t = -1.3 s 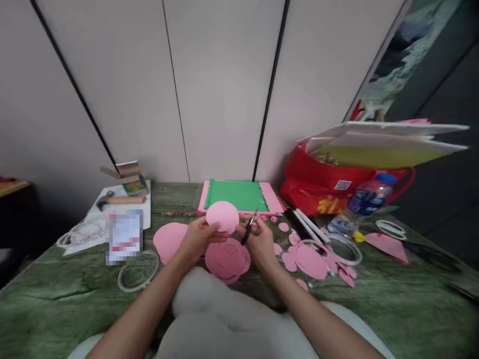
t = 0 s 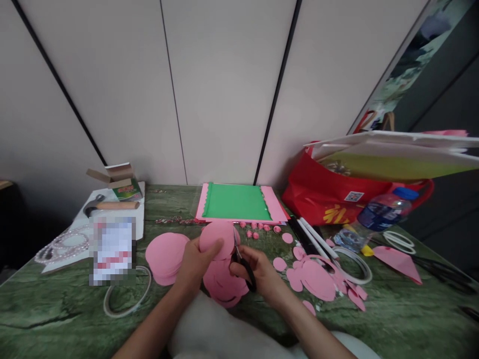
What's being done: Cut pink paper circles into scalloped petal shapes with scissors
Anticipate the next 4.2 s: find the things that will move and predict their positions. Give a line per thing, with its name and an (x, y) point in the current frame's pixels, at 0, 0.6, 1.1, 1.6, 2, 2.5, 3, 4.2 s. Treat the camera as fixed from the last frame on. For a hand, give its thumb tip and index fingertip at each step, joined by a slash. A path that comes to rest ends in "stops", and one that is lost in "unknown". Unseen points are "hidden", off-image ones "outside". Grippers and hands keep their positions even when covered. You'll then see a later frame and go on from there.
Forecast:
black-handled scissors: (240, 259) (242, 262) (241, 265) (239, 268) (242, 269) (242, 269) (246, 269) (241, 264)
left hand: (224, 242)/(220, 245) (227, 246)/(223, 250) (225, 247)/(221, 254) (229, 248)/(227, 258) (229, 250)/(226, 258) (231, 251)/(224, 253) (235, 250)/(226, 253) (226, 250)/(221, 245)

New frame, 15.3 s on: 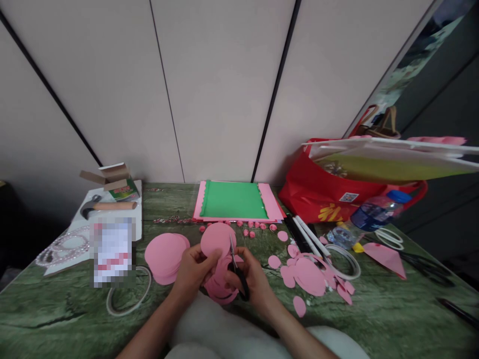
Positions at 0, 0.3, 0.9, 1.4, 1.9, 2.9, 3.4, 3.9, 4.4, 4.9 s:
left hand: (224, 251)/(213, 262) (223, 248)/(217, 260) (223, 248)/(211, 267) (220, 245)/(213, 265) (224, 249)/(212, 265) (228, 251)/(220, 269) (225, 253)/(217, 271) (224, 252)/(215, 270) (224, 250)/(217, 265) (225, 254)/(216, 266)

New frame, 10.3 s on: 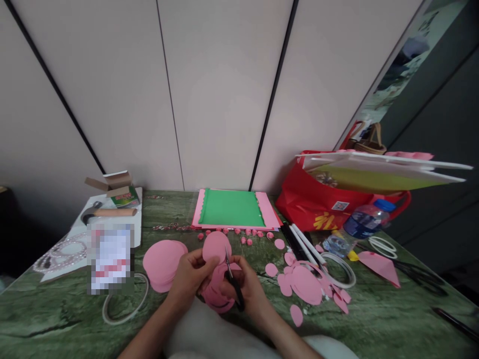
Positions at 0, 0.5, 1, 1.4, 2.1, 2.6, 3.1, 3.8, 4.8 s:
left hand: (222, 257)/(216, 265) (223, 257)/(217, 268) (225, 263)/(213, 275) (225, 261)/(215, 269) (224, 260)/(218, 268) (226, 262)/(217, 271) (224, 258)/(218, 266) (226, 260)/(219, 269) (221, 253)/(214, 263)

